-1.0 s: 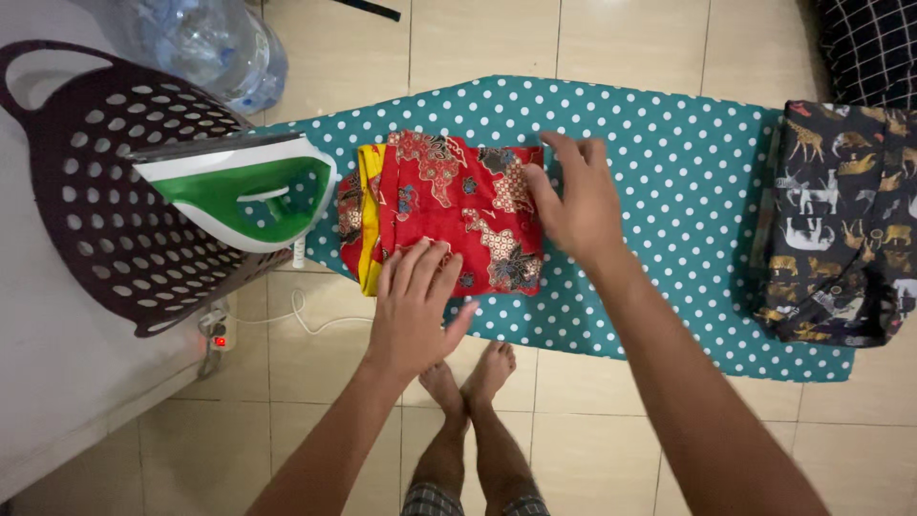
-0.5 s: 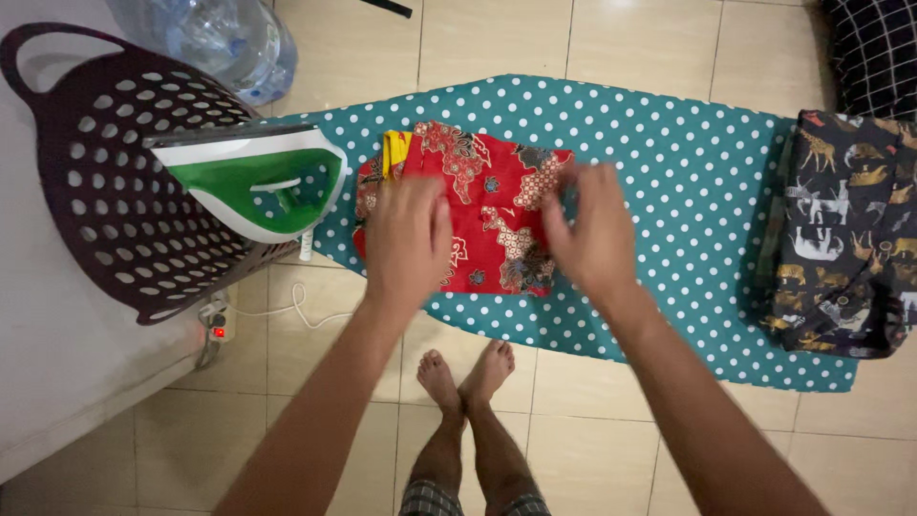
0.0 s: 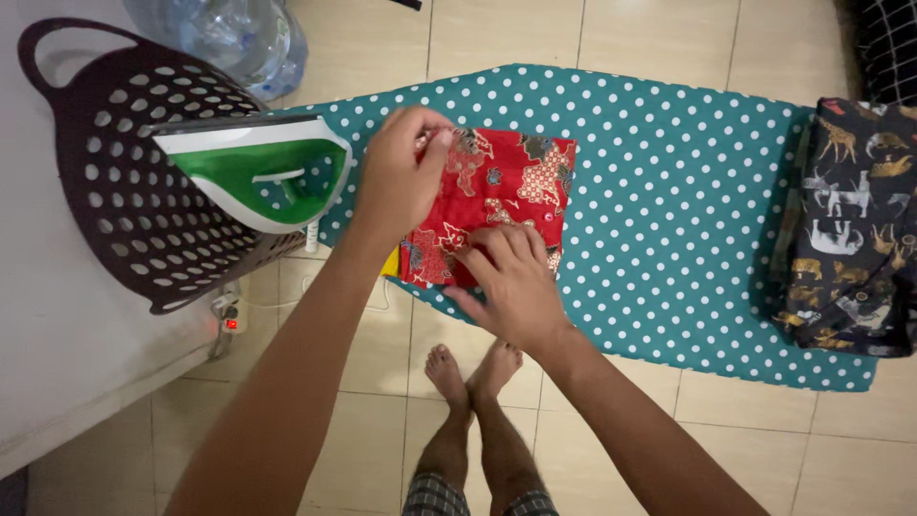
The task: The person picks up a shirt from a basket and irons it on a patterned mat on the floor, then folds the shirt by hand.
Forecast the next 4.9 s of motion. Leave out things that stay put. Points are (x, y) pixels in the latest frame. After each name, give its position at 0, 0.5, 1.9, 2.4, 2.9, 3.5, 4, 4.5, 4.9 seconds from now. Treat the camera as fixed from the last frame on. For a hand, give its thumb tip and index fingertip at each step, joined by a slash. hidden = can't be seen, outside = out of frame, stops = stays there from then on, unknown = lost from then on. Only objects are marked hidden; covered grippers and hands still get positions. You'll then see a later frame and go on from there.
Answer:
red and yellow batik shirt: (480, 205) (476, 202) (467, 205) (494, 198) (549, 227) (577, 266) outside (828, 221) (835, 218)
left hand: (447, 137)/(442, 129) (446, 166)/(412, 119) (538, 295)/(509, 218) (509, 265)/(515, 203) (503, 205)/(522, 200) (530, 277)/(527, 250) (859, 200)/(872, 157) (765, 244)/(731, 244) (745, 250)/(726, 252)
right hand: (451, 294)/(463, 254) (460, 271)/(469, 259) (564, 201)/(599, 173) (604, 199)/(622, 171) (675, 201)/(599, 209) (662, 287)/(653, 276) outside (911, 303)/outside (897, 314)/outside

